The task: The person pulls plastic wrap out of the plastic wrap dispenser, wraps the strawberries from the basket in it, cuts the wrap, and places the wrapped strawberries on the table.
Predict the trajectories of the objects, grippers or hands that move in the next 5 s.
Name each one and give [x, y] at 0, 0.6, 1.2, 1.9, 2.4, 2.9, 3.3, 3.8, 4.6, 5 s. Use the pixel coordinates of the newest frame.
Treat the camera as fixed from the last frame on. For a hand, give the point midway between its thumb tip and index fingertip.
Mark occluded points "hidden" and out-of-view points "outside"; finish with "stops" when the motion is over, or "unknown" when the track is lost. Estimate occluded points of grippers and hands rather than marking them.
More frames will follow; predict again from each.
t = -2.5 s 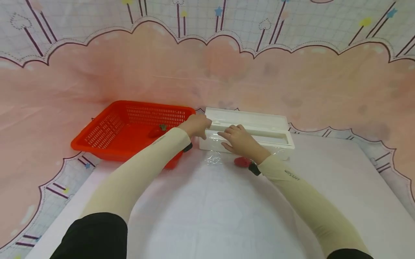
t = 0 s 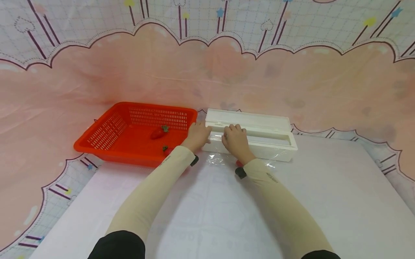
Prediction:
red strawberry: [239, 164] [239, 164] [239, 164] [239, 164] [239, 164] [239, 164] [239, 164] [239, 164] [248, 165] [248, 176]
green cutter slider: hidden hidden hidden [271, 141] [289, 144] [292, 144] stops
clear plastic wrap sheet: [230, 159] [230, 159] [230, 159] [230, 159] [230, 159] [230, 159] [230, 159] [249, 154] [249, 157] [250, 164]
left hand: [206, 138] [206, 137] [206, 137] [207, 137] [207, 137] [207, 137] [205, 137] [233, 150] [237, 163] [235, 174]
right hand: [220, 136] [234, 137] [240, 138] [263, 142] [280, 144] [288, 145] [290, 145] [257, 161] [250, 164] [251, 174]

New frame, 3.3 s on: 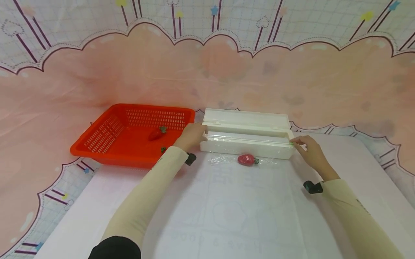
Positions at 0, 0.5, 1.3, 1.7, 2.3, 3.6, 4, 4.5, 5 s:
red strawberry: [246, 160] [246, 160] [245, 166] [246, 177] [245, 188] [247, 179] stops
clear plastic wrap sheet: [243, 158] [245, 157] [246, 160] [247, 167] [245, 175] [247, 172] [247, 172] [248, 172] [248, 176]
left hand: [203, 137] [231, 149] [236, 162] [234, 174] [233, 188] [237, 178] stops
right hand: [289, 143] [256, 160] [249, 163] [250, 173] [248, 189] [248, 179] stops

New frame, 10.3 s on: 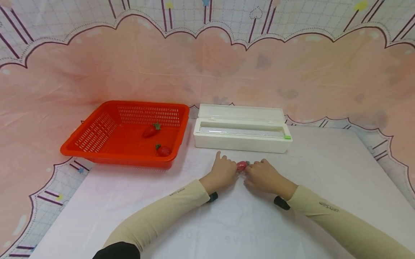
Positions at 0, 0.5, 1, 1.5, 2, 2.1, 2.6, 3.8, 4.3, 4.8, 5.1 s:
red strawberry: [241, 166] [238, 166] [239, 167] [244, 166] [239, 167] [238, 167] [241, 168] [243, 166] [264, 164] [299, 162] [316, 164]
clear plastic wrap sheet: [241, 168] [239, 168] [239, 169] [243, 168] [240, 168] [239, 168] [241, 168] [243, 166] [264, 164] [299, 162] [316, 164]
left hand: [231, 172] [231, 172] [225, 169] [226, 170] [228, 170] [229, 168] [231, 168] [231, 162] [249, 158] [285, 160] [298, 158]
right hand: [244, 178] [240, 179] [241, 169] [245, 167] [239, 168] [238, 167] [237, 169] [244, 168] [270, 165] [298, 162] [317, 168]

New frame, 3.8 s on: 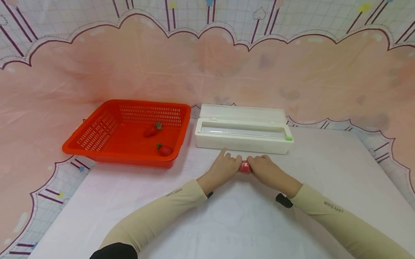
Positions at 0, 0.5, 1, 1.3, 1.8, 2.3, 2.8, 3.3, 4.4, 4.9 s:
red strawberry: [244, 166] [266, 165] [305, 162] [324, 163] [335, 162] [332, 163] [333, 165] stops
clear plastic wrap sheet: [244, 166] [266, 165] [305, 162] [324, 163] [335, 162] [332, 163] [333, 165] stops
left hand: [232, 162] [250, 159] [286, 161] [299, 159] [313, 162] [313, 169] [314, 167] [310, 164] [208, 134] [206, 135]
right hand: [246, 169] [271, 166] [300, 163] [319, 170] [322, 165] [322, 167] [322, 166] [322, 156] [269, 139] [272, 138]

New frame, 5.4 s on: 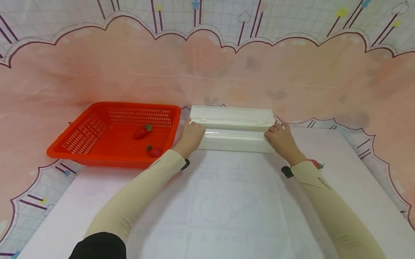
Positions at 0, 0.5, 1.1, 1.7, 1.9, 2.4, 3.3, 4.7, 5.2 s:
clear plastic wrap sheet: [234, 133] [234, 132] [235, 128] [235, 125] [235, 124] [235, 122] [236, 117] [237, 110] [237, 108]
left hand: [195, 134] [195, 128] [193, 124] [192, 119] [192, 118] [193, 113] [192, 103] [190, 86] [188, 82]
right hand: [262, 136] [263, 134] [264, 127] [266, 122] [267, 120] [268, 115] [272, 106] [279, 90] [282, 86]

